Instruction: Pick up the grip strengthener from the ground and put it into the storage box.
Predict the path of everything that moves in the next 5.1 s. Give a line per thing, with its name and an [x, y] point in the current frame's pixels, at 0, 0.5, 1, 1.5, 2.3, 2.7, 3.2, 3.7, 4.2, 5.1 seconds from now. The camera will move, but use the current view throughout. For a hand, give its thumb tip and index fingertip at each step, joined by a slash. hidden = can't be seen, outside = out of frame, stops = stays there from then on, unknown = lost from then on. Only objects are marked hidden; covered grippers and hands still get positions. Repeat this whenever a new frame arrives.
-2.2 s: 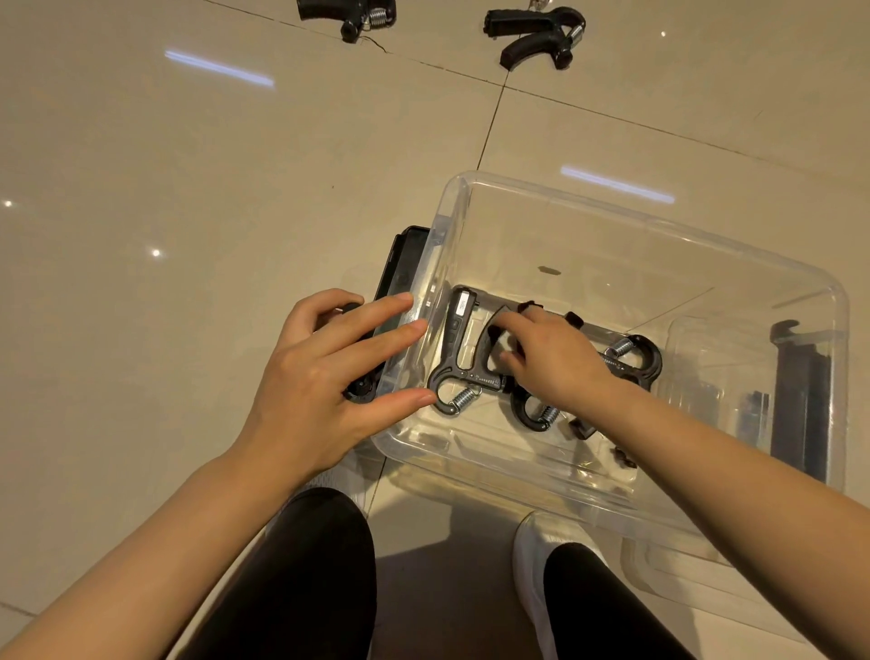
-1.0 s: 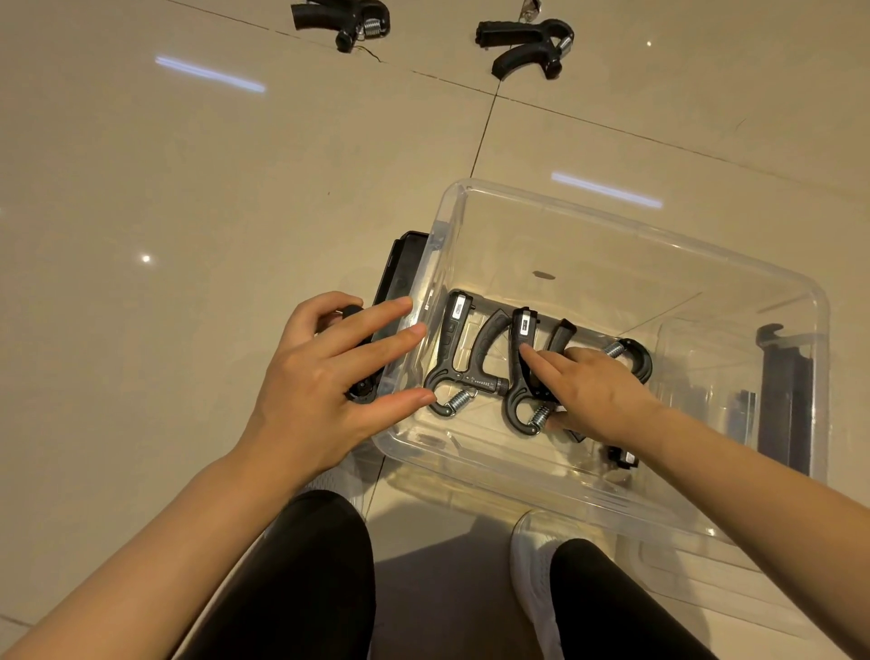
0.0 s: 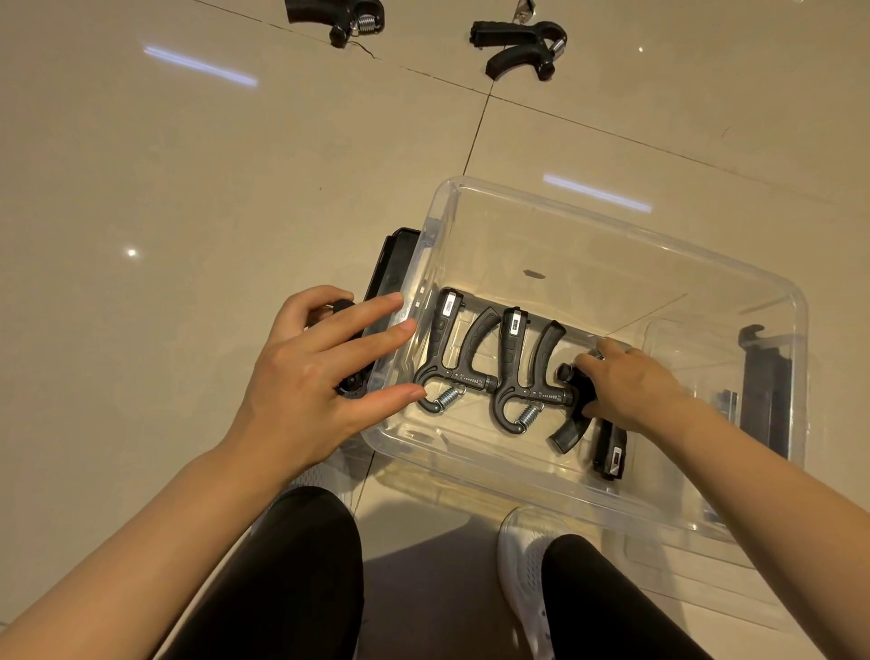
dark grey grip strengthener: [455, 355] [455, 355] [455, 355] [455, 355] [457, 353] [458, 344] [481, 344] [486, 379] [467, 376] [480, 364]
black grip strengthener: [345, 348] [345, 349] [346, 347] [347, 348] [347, 347] [345, 347] [346, 349] [345, 348] [348, 349] [347, 235]
left hand: [421, 380]/[406, 323] [421, 380]/[406, 322] [421, 380]/[406, 323] [422, 381]/[408, 320] [422, 380]/[408, 320] [422, 382]/[408, 321] [421, 381]/[406, 321] [420, 382]/[406, 321] [425, 383]/[408, 322] [494, 304]/[460, 224]
right hand: [581, 410]/[579, 364] [585, 394]/[580, 359] [553, 455]/[575, 375] [496, 431]/[501, 348] [509, 388]/[504, 386] [498, 371]/[484, 353] [495, 311]/[497, 313] [445, 335]/[486, 337] [439, 352]/[448, 330] [515, 252]/[487, 261]

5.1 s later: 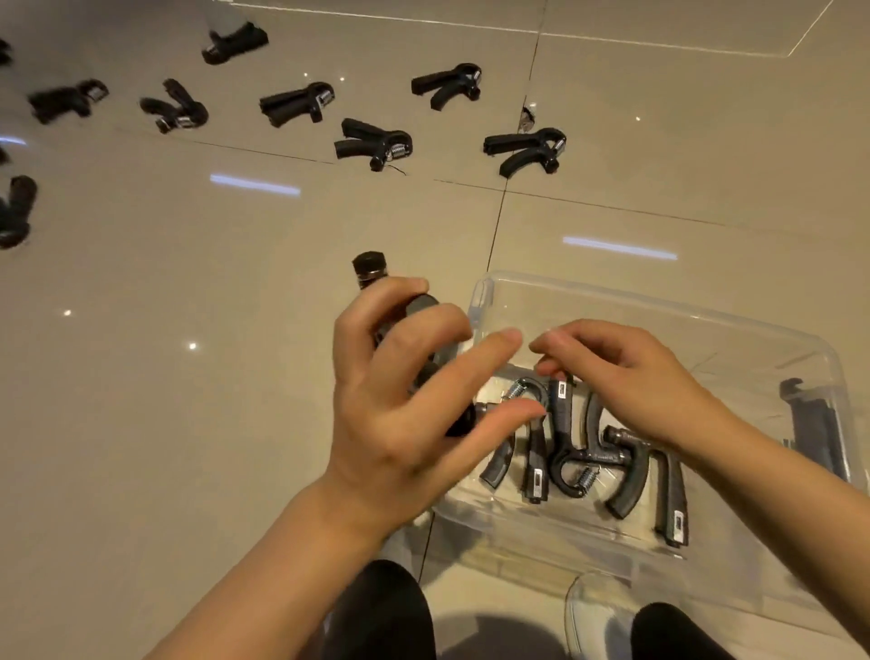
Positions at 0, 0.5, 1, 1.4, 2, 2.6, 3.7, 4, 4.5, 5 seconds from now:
black grip strengthener: [415, 340] [619, 447] [673, 470] [658, 474] [690, 475] hidden hidden hidden hidden hidden
left hand: [532, 383]/[499, 325] [687, 548]/[689, 522] [556, 465]/[521, 358] [553, 460]/[515, 358] [561, 466]/[540, 378] unknown
right hand: [544, 337]/[521, 342] [591, 414]/[578, 393] [630, 420]/[622, 412] [628, 438]/[626, 428] [713, 411]/[699, 395] unknown

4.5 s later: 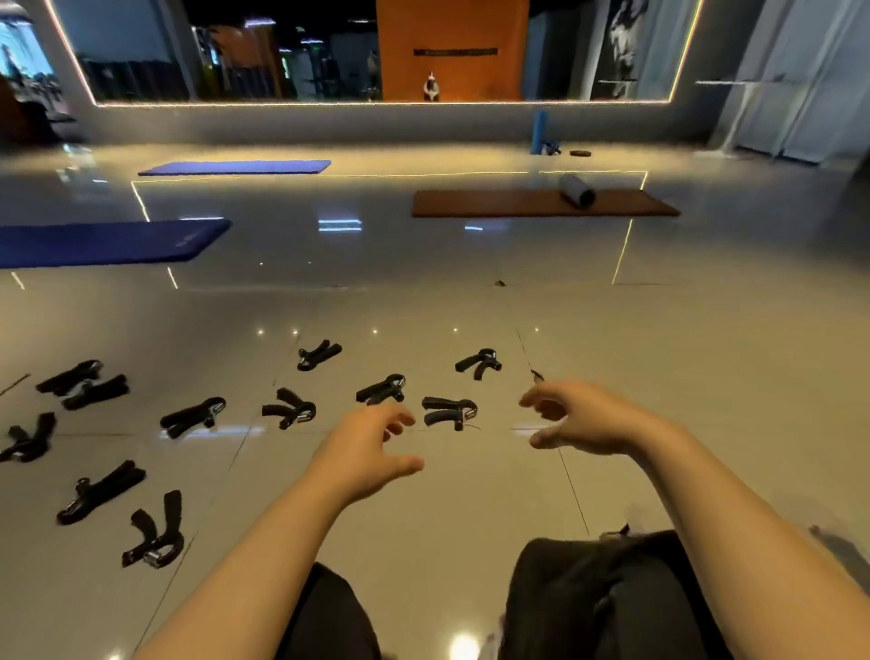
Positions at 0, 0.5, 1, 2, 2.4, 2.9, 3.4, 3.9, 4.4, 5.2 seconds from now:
black grip strengthener: [595, 414] [595, 414] [595, 414] [545, 412] [531, 424] [533, 419] [504, 361] [522, 330] [673, 342] outside
black grip strengthener: [480, 362] [480, 362] [480, 362] [485, 362] [482, 365] [482, 358] [467, 356] [468, 329] [518, 340] [611, 596]
left hand: [427, 458]/[419, 414] [457, 350]/[458, 316] [498, 311]/[504, 286] [488, 375]/[474, 352] [480, 374]/[468, 354] [476, 363]/[468, 342] [473, 349]/[474, 324] [487, 328]/[480, 280] [590, 326]/[551, 240] [800, 638]/[618, 459]
right hand: [532, 447]/[519, 408] [512, 337]/[510, 311] [552, 347]/[557, 326] [536, 409]/[529, 384] [507, 412]/[519, 397] [500, 408]/[510, 386] [498, 365]/[517, 341] [507, 346]/[517, 299] [591, 331]/[600, 252] [805, 617]/[770, 450]

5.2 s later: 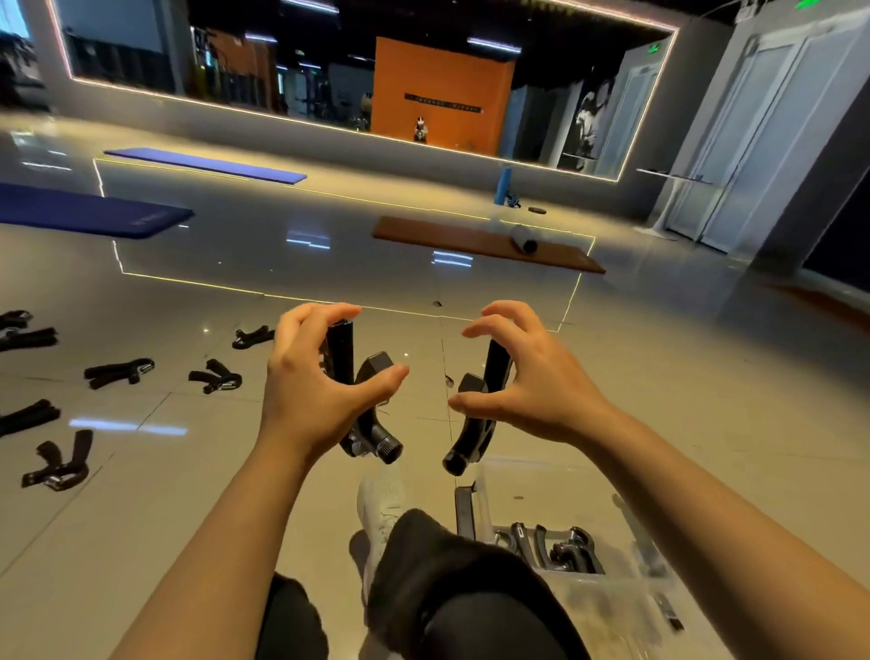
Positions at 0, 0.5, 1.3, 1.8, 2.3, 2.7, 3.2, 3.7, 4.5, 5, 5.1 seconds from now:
black grip strengthener: [480, 408] [603, 452] [661, 461] [666, 483] [607, 504] [571, 522] [567, 514] [544, 522] [534, 545] [516, 546] [520, 546]
black grip strengthener: [360, 395] [488, 402] [577, 426] [601, 484] [558, 494] [523, 530] stops
left hand: [403, 368]/[363, 309] [530, 405]/[498, 347] [604, 448]/[584, 401] [638, 507]/[591, 451] [579, 506]/[539, 464] [547, 547]/[518, 512] [545, 546]/[515, 511] [546, 545]/[520, 506] [542, 553]/[516, 513] stops
right hand: [442, 397]/[456, 330] [561, 445]/[574, 386] [627, 477]/[616, 426] [640, 499]/[602, 433] [610, 523]/[556, 480] [580, 540]/[528, 504] [571, 529]/[526, 493] [546, 562]/[541, 505] [540, 553]/[538, 536] [514, 565]/[512, 533] [518, 556]/[511, 525]

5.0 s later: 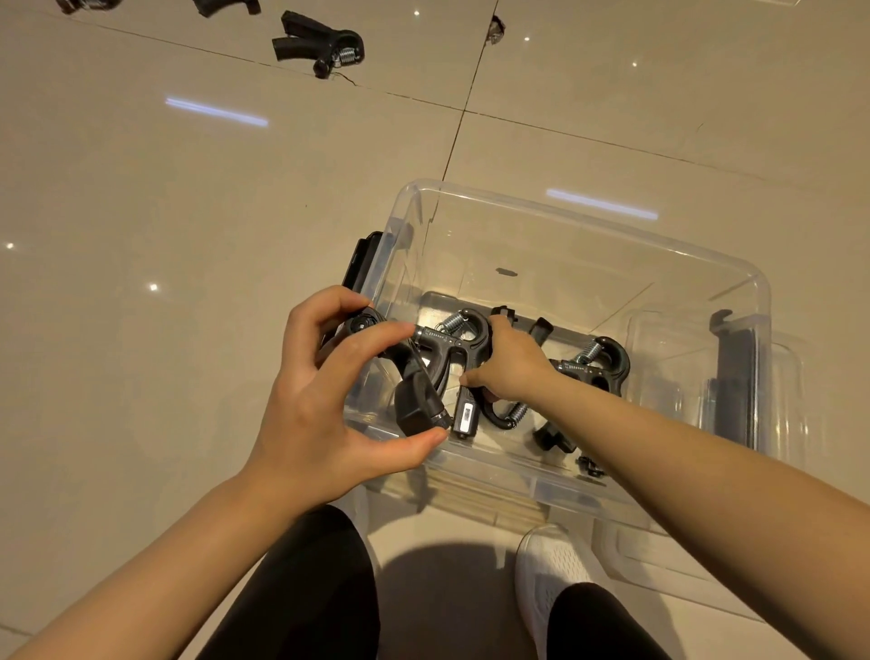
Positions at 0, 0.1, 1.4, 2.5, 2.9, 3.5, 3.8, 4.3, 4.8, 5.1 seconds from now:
black grip strengthener: [402, 372] [402, 371] [478, 339] [521, 370] [520, 368] [522, 369] [522, 369] [522, 369] [522, 369] hidden
left hand: [441, 419]/[407, 321] [440, 419]/[405, 320] [533, 384]/[461, 258] [461, 382]/[435, 301] [459, 381]/[434, 300] [459, 385]/[432, 313] [464, 398]/[444, 308] unknown
right hand: [458, 374]/[483, 323] [467, 365]/[484, 312] [499, 369]/[484, 332] [527, 394]/[531, 331] [527, 388]/[521, 309] [552, 380]/[541, 308] [676, 357]/[593, 318] unknown

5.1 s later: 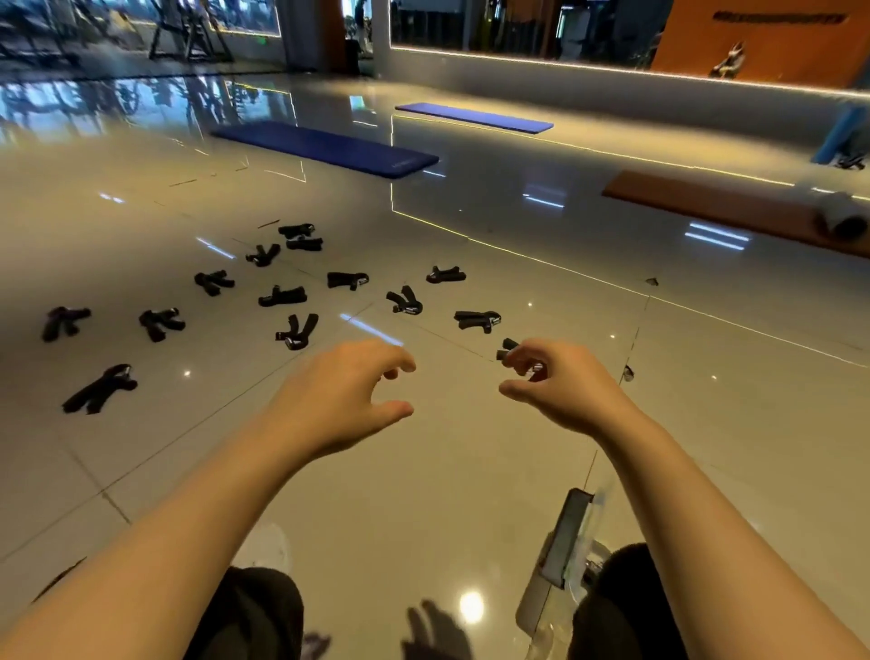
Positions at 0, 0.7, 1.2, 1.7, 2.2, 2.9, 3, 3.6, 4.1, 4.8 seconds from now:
black grip strengthener: [519, 358] [519, 358] [519, 358] [519, 358] [519, 358] [516, 357] [518, 361] [514, 341] [506, 340] [505, 300]
black grip strengthener: [478, 320] [478, 320] [478, 320] [478, 320] [478, 320] [480, 316] [481, 321] [484, 316] [475, 321] [453, 307]
left hand: [418, 402]/[419, 361] [449, 296]/[449, 273] [473, 265]/[484, 238] [463, 267]/[478, 248] [464, 302]/[478, 287] [469, 321]/[474, 301] [471, 326]/[474, 306] [470, 315]/[480, 300] [462, 318]/[476, 301] [437, 312]/[448, 284]
right hand: [496, 382]/[498, 358] [513, 320]/[530, 297] [507, 284]/[526, 268] [500, 279]/[511, 255] [499, 323]/[499, 304] [500, 357]/[512, 338] [497, 358]/[511, 340] [492, 329]/[510, 327] [484, 322]/[500, 322] [474, 296]/[501, 263]

